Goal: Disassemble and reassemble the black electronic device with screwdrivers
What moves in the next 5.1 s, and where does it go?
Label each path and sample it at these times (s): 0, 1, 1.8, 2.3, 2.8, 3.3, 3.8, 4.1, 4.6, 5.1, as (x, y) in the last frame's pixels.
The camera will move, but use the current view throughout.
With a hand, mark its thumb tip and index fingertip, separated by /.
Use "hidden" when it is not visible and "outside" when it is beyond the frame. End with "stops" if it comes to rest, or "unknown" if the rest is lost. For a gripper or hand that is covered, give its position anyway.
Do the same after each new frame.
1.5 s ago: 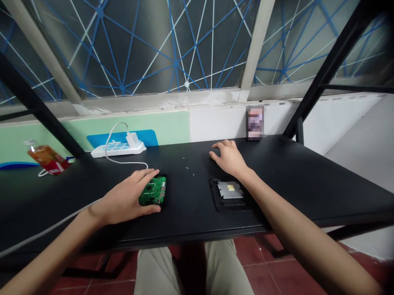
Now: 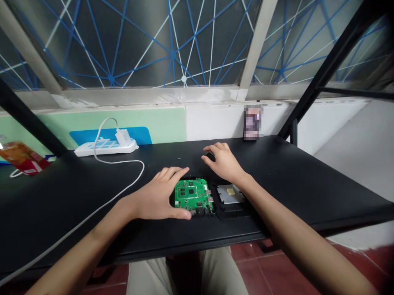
green circuit board: (193, 197) (190, 196) (190, 196) (191, 194) (191, 192) (191, 192) (194, 174) (185, 142) (189, 162) (189, 173)
black plastic case shell: (193, 199) (190, 197) stops
left hand: (191, 217)/(190, 170) (183, 223)/(185, 174) (183, 222)/(184, 174) (183, 221)/(184, 174) (183, 221)/(183, 175) (183, 222)/(185, 174) (180, 226)/(175, 161) (180, 224)/(176, 162) (173, 160)/(172, 145) (181, 192)/(182, 152)
right hand: (204, 156)/(203, 151) (202, 209)/(198, 184) (209, 218)/(202, 189) (208, 217)/(205, 188) (209, 205)/(197, 178) (211, 199)/(195, 171) (210, 183)/(203, 153) (201, 157)/(205, 128) (204, 171)/(204, 143) (205, 181)/(200, 150)

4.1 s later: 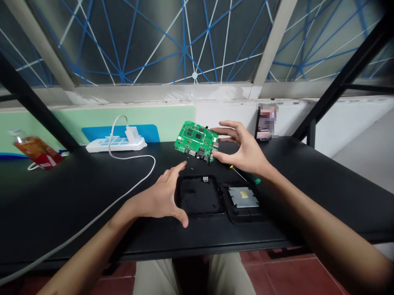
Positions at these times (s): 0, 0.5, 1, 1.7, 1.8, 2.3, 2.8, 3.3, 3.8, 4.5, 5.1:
green circuit board: (197, 141) (200, 162) (200, 173) (198, 167) (197, 167) (198, 168) (196, 171) (195, 164) (195, 171) (197, 162) (199, 161)
left hand: (190, 226)/(186, 161) (183, 159)/(182, 144) (191, 193)/(193, 152) (190, 184)/(192, 148) (189, 184)/(192, 148) (190, 186)/(192, 148) (197, 189)/(201, 154) (199, 188)/(187, 142) (206, 198)/(185, 144) (200, 184)/(177, 137) (195, 178)/(185, 139)
right hand: (214, 158)/(219, 127) (216, 172)/(217, 143) (217, 182)/(212, 149) (207, 187)/(204, 145) (207, 185)/(204, 144) (208, 187)/(207, 142) (201, 189)/(199, 149) (205, 206)/(213, 138) (201, 210)/(204, 143) (203, 191)/(215, 135) (205, 184)/(215, 136)

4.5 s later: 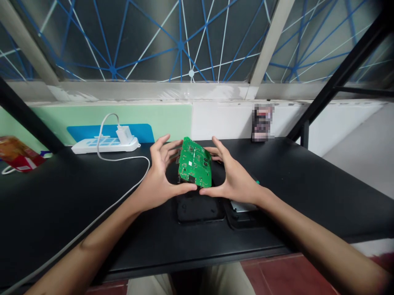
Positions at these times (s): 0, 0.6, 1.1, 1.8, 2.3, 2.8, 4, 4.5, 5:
green circuit board: (195, 164) (196, 163) (195, 170) (195, 171) (194, 171) (194, 171) (190, 173) (194, 175) (195, 169)
left hand: (198, 188)/(173, 137) (192, 181)/(182, 139) (190, 190)/(187, 144) (189, 191)/(188, 144) (188, 191)/(186, 143) (190, 193)/(191, 148) (201, 203)/(185, 140) (203, 210)/(190, 144) (199, 201)/(182, 135)
right hand: (201, 195)/(213, 135) (203, 187)/(213, 136) (206, 191)/(208, 140) (206, 194)/(208, 140) (206, 195)/(209, 139) (204, 195)/(208, 141) (200, 215)/(207, 143) (200, 215)/(207, 143) (200, 200)/(212, 139)

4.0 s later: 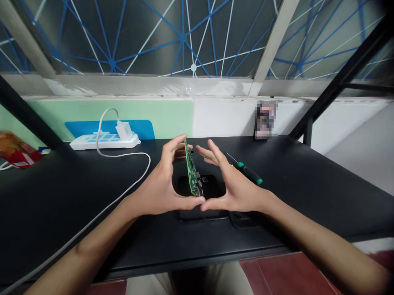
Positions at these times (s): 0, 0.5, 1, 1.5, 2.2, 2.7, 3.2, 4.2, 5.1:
green circuit board: (193, 170) (196, 172) (198, 166) (198, 169) (199, 168) (196, 173) (199, 171) (191, 182) (192, 187)
black plastic case shell: (203, 197) (203, 197) (203, 197) (203, 197) (203, 197) (203, 197) (202, 202) (192, 189) (193, 190)
left hand: (204, 201)/(188, 135) (206, 208)/(193, 140) (202, 198)/(185, 130) (195, 197)/(185, 131) (187, 193)/(184, 136) (186, 199)/(184, 137) (189, 223)/(184, 147) (182, 215)/(180, 153) (181, 211)/(182, 172)
right hand: (203, 214)/(210, 139) (202, 213)/(211, 139) (203, 198)/(215, 136) (205, 197)/(212, 137) (212, 189)/(212, 137) (216, 185)/(209, 141) (218, 180)/(212, 141) (211, 190)/(207, 144) (210, 196)/(203, 151)

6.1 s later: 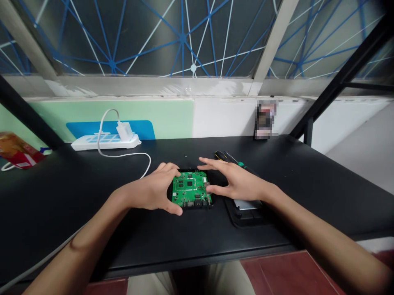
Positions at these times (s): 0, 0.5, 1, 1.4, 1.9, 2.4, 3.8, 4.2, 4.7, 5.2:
black and yellow screwdriver: (223, 158) (223, 158) (226, 161) (227, 160) (233, 137) (229, 144) (228, 150) (245, 137) (228, 153) (226, 163)
left hand: (182, 212)/(183, 180) (182, 214)/(184, 182) (181, 217)/(185, 183) (181, 220)/(184, 185) (180, 220)/(183, 185) (180, 223)/(183, 184) (180, 234)/(189, 185) (179, 235)/(189, 186) (228, 241)/(214, 178) (250, 241)/(235, 182)
right hand: (208, 188)/(198, 158) (225, 153)/(226, 145) (220, 159)/(219, 150) (220, 159)/(218, 150) (228, 144)/(231, 127) (230, 143)/(244, 131) (230, 145)/(236, 130) (241, 138)/(248, 116) (222, 154)/(216, 143) (219, 161)/(214, 150)

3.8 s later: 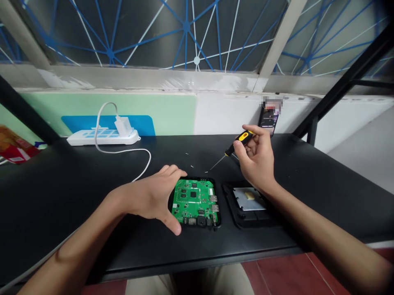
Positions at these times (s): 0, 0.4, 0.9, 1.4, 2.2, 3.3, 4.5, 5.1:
black cover with metal plate: (250, 202) (250, 202) (250, 202) (252, 203) (238, 190) (201, 168) (202, 172) (203, 173)
black and yellow screwdriver: (234, 148) (253, 134) (232, 151) (228, 161) hidden hidden hidden (238, 165)
left hand: (181, 235)/(190, 184) (180, 236)/(190, 184) (232, 243)/(217, 177) (254, 242)/(238, 181) (223, 222)/(232, 162) (188, 193)/(193, 142) (201, 194)/(211, 152) (207, 211)/(198, 132)
right hand: (235, 143)/(241, 127) (246, 135)/(255, 112) (224, 152)/(219, 141) (221, 160)/(216, 148) (228, 148)/(219, 147) (212, 199)/(216, 137) (207, 205)/(219, 138) (204, 219)/(209, 142)

